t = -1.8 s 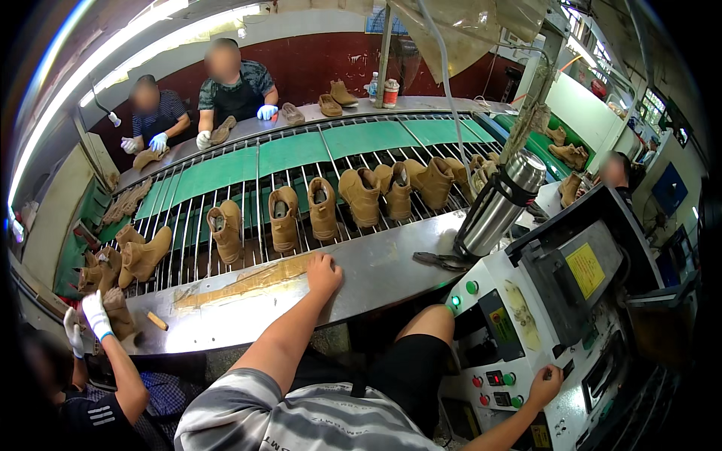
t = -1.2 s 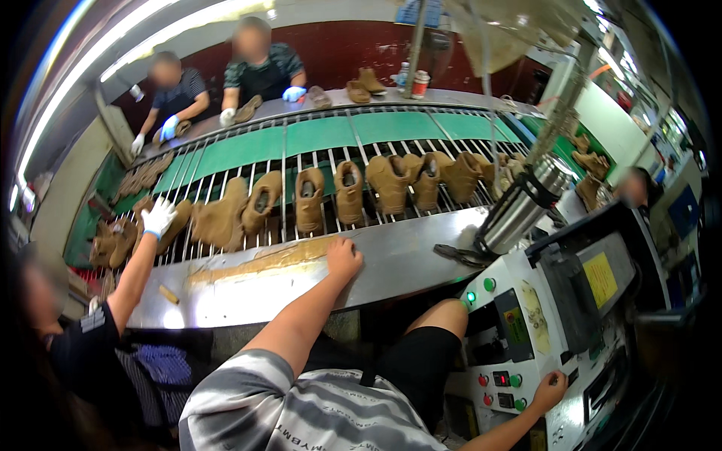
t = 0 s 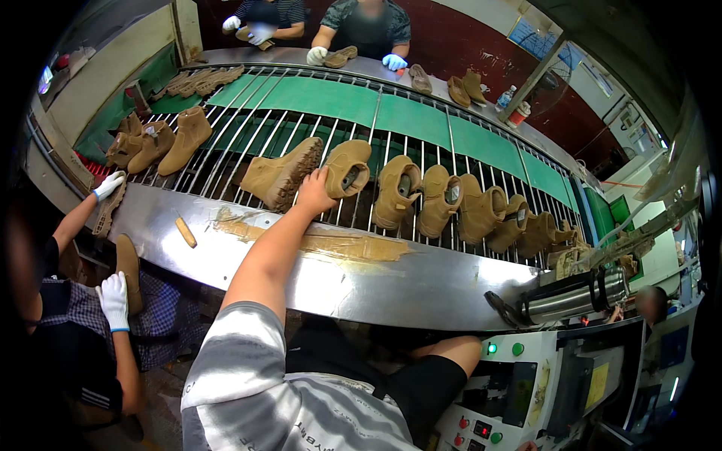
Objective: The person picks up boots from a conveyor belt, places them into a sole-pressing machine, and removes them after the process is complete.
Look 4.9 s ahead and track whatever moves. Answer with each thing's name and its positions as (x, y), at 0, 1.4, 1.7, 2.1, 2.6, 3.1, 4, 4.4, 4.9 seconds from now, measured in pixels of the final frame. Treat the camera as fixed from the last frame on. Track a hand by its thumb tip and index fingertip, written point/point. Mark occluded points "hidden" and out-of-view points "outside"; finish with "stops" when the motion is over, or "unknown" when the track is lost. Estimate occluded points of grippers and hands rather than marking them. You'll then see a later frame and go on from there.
tan suede boot: (280, 177) (289, 177) (296, 177) (291, 177) (439, 363) outside outside outside outside
tan suede boot: (346, 169) (413, 200) stops
left hand: (334, 199)/(324, 167) (273, 153)/(266, 161) (280, 151)/(281, 153) (281, 142)/(278, 150) (417, 320)/(404, 326) (558, 401)/(556, 389) (575, 346)/(571, 331) (574, 356)/(570, 340) (570, 346)/(566, 332)
right hand: (528, 441)/(530, 443) (524, 446)/(526, 447) (520, 442)/(522, 443) (511, 428)/(516, 429) (436, 380)/(436, 342) outside outside outside outside

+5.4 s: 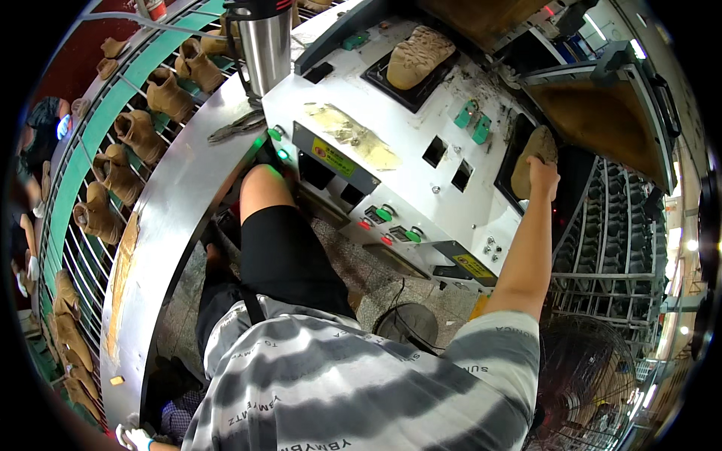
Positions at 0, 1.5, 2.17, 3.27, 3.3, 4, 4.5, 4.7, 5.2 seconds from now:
tan suede boot: (420, 56) (420, 56) (420, 56) (424, 56) (423, 52) (331, 106) (104, 274) (92, 249) (116, 218)
left hand: (51, 239)/(57, 223) (29, 210)/(33, 192) (407, 258)/(404, 262) (112, 421)/(136, 436) (111, 421)/(136, 436) (180, 270)/(175, 214) (95, 310)/(96, 293) (83, 265)/(81, 261) (108, 240)/(98, 241)
right hand: (532, 157)/(551, 160) (529, 153)/(543, 158) (492, 294)/(482, 302) (416, 45)/(461, 33) (417, 49)/(463, 37) (302, 168)/(314, 133) (206, 274)/(196, 258) (241, 260)/(237, 251) (277, 224)/(280, 223)

